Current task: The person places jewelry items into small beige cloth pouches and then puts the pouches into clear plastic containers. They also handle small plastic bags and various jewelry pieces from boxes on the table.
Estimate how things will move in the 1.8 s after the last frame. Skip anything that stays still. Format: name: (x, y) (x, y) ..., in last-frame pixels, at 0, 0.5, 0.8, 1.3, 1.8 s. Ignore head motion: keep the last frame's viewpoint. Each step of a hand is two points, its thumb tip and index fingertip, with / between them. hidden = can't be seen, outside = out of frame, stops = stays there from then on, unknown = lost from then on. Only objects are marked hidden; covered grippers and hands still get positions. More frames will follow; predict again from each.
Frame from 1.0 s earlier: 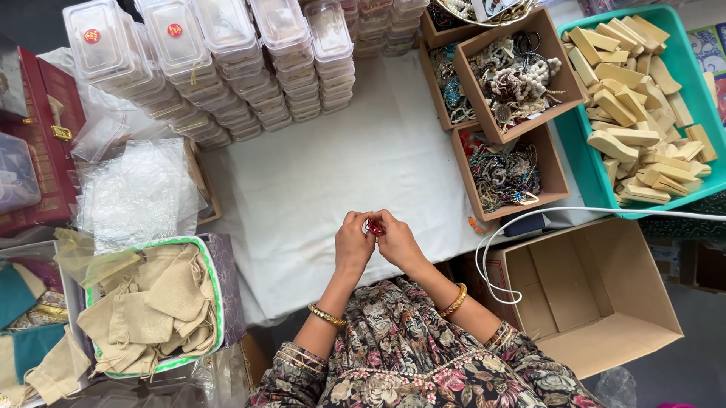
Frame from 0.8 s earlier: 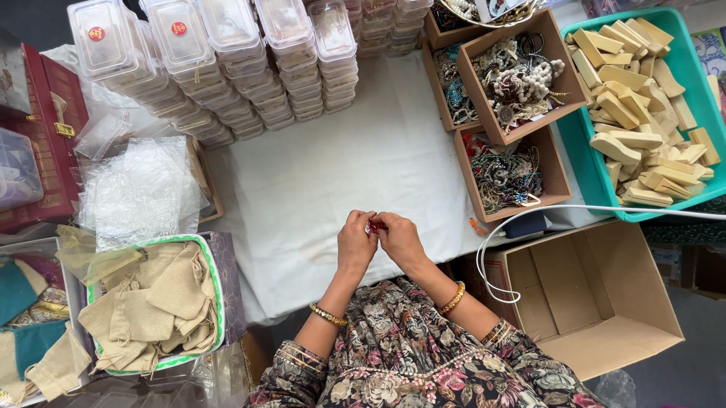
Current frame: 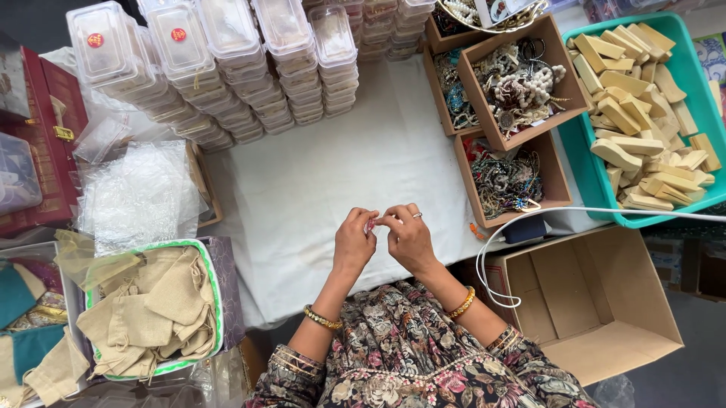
left hand: (369, 231)/(377, 212) (372, 226)/(362, 201) (361, 225)/(361, 219) (357, 237)/(354, 236) (358, 230)/(349, 220)
right hand: (395, 230)/(378, 224) (382, 225)/(385, 212) (382, 222)/(380, 216) (372, 233)/(373, 230) (370, 221)/(377, 215)

